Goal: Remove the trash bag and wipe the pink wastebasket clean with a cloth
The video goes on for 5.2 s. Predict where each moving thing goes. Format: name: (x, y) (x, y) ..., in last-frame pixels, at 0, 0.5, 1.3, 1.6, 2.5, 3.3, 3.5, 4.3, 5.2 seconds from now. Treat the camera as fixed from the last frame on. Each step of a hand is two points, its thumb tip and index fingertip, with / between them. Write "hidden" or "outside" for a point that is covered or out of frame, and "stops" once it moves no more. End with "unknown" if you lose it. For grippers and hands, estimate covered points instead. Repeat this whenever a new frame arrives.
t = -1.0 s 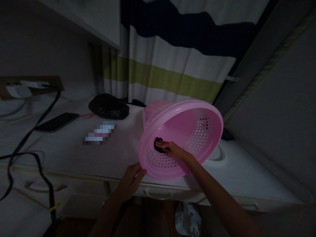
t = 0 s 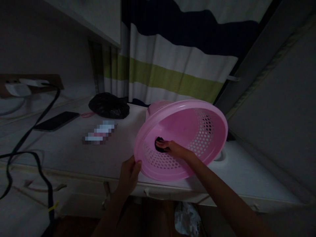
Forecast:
pink plastic wastebasket: (180, 137) (179, 137) (179, 138) (180, 138) (178, 138) (195, 137) (190, 140) (186, 139) (184, 136)
small black cloth: (160, 144) (163, 133) (165, 140) (164, 132) (166, 140) hidden hidden (158, 143) (158, 137)
left hand: (141, 160)/(139, 169) (137, 156)/(134, 168) (137, 158)/(137, 168) (138, 158)/(137, 169) (136, 156)/(134, 169) (158, 164)/(160, 160) (157, 172)/(161, 159) (156, 171)/(148, 180) (152, 163)/(147, 172)
right hand: (164, 150)/(155, 145) (164, 136)/(159, 133) (169, 144)/(165, 144) (166, 134)/(163, 134) (169, 145)/(164, 144) unknown

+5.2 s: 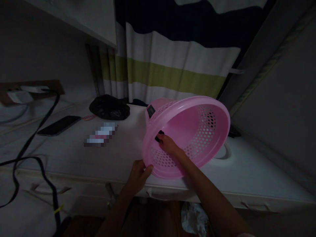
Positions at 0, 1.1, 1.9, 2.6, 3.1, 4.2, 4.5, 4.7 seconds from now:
pink plastic wastebasket: (184, 134) (181, 133) (181, 133) (176, 136) (181, 134) stops
small black cloth: (159, 136) (157, 145) (155, 141) (153, 139) (164, 133) (161, 132) (160, 132) (173, 122)
left hand: (151, 164)/(147, 173) (151, 166)/(148, 176) (149, 166)/(148, 174) (145, 166)/(143, 178) (147, 156)/(145, 166) (146, 158)/(144, 169) stops
right hand: (160, 142)/(154, 135) (155, 143)/(149, 138) (156, 134)/(155, 130) (156, 143)/(151, 137) (164, 138)/(161, 133) (151, 130)/(152, 130) (157, 133)/(158, 133) (170, 127)/(169, 126)

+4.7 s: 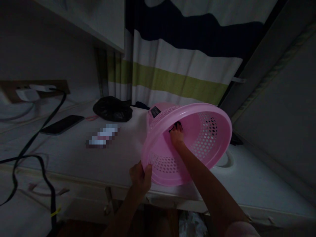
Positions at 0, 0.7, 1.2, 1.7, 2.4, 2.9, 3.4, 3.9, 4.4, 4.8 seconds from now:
pink plastic wastebasket: (185, 140) (187, 139) (179, 144) (177, 140) (179, 140) (179, 140) (175, 143) (178, 140) (178, 142) (181, 141)
small black cloth: (175, 126) (161, 138) (158, 140) (168, 134) (171, 139) (158, 135) (168, 140) (158, 135) (166, 145) (165, 134)
left hand: (149, 164)/(147, 174) (150, 160)/(149, 168) (136, 155)/(138, 160) (141, 147)/(139, 155) (144, 151)/(142, 159) (142, 150)/(141, 158) (135, 152)/(135, 159) (138, 150)/(137, 157) (137, 154)/(138, 161) (141, 149)/(140, 155)
right hand: (172, 132)/(171, 130) (158, 138)/(159, 139) (159, 145)/(158, 141) (166, 140)/(165, 135) (172, 143)/(167, 140) (156, 141)/(155, 133) (169, 146)/(164, 140) (158, 141)/(156, 134) (167, 152)/(161, 144) (163, 139)/(161, 133)

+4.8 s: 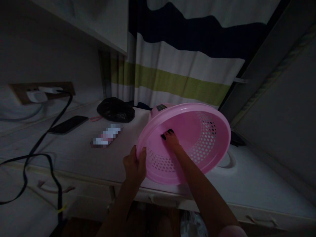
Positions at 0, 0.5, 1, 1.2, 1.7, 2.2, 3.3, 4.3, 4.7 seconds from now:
pink plastic wastebasket: (183, 141) (180, 142) (183, 141) (186, 140) (179, 143) (188, 146) (184, 146) (182, 147) (181, 147)
small black cloth: (166, 134) (165, 146) (169, 139) (168, 139) (165, 147) (170, 137) (164, 137) (166, 135) (158, 147)
left hand: (144, 149)/(143, 155) (140, 150)/(140, 158) (148, 141)/(142, 137) (153, 151)/(146, 141) (137, 155)/(137, 152) (145, 153)/(143, 148) (142, 154)/(138, 146) (143, 155)/(136, 144) (143, 154)/(136, 142)
right hand: (165, 139)/(163, 134) (169, 154)/(162, 144) (168, 144)/(166, 138) (166, 145)/(164, 138) (169, 154)/(161, 145) (169, 143)/(166, 136) (162, 143)/(160, 136) (166, 140)/(163, 138) (161, 152)/(155, 145)

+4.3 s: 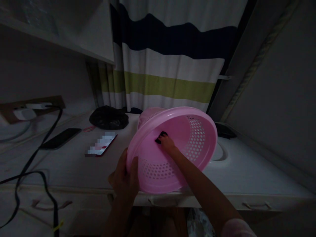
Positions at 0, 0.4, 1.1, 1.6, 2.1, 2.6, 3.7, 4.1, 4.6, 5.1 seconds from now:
pink plastic wastebasket: (171, 146) (170, 146) (171, 146) (172, 142) (167, 147) (168, 145) (179, 150) (177, 145) (176, 151) (175, 148)
small black cloth: (160, 137) (154, 149) (158, 140) (162, 136) (160, 153) (160, 137) (166, 149) (158, 139) (163, 152) (158, 140)
left hand: (135, 158)/(128, 148) (134, 157)/(128, 147) (136, 151)/(131, 144) (134, 153)/(128, 145) (125, 155)/(121, 146) (132, 153)/(126, 143) (141, 158)/(138, 169) (141, 156)/(141, 165) (138, 166)/(138, 173) (137, 166)/(137, 173)
right hand: (161, 141)/(158, 140) (157, 154)/(150, 148) (158, 145)/(155, 141) (160, 140)/(160, 140) (163, 158)/(157, 153) (160, 144)/(157, 140) (169, 153)/(163, 151) (158, 145)/(155, 139) (168, 159)/(160, 153) (158, 147)/(154, 140)

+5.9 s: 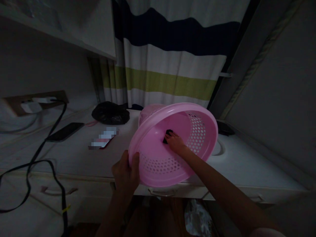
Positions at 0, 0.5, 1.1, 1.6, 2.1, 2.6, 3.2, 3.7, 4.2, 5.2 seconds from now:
pink plastic wastebasket: (173, 142) (173, 140) (173, 143) (179, 141) (175, 142) (171, 139) (172, 140) (172, 137) (168, 138) (162, 139)
small black cloth: (167, 136) (156, 140) (166, 138) (161, 135) (165, 147) (158, 135) (148, 141) (154, 135) (140, 134) (146, 144)
left hand: (136, 154)/(135, 161) (139, 151)/(136, 161) (138, 144)/(132, 156) (140, 154)/(142, 160) (134, 152)/(137, 160) (129, 153)/(132, 163) (133, 153)/(136, 161) (133, 151)/(136, 161) (130, 153)/(132, 165) (125, 151)/(127, 159)
right hand: (168, 141)/(164, 139) (158, 146)/(152, 139) (168, 142)/(163, 140) (160, 141)/(156, 135) (168, 153)/(161, 145) (156, 141)/(154, 135) (151, 148)/(146, 138) (155, 140)/(152, 134) (139, 135)/(138, 125) (149, 149)/(143, 141)

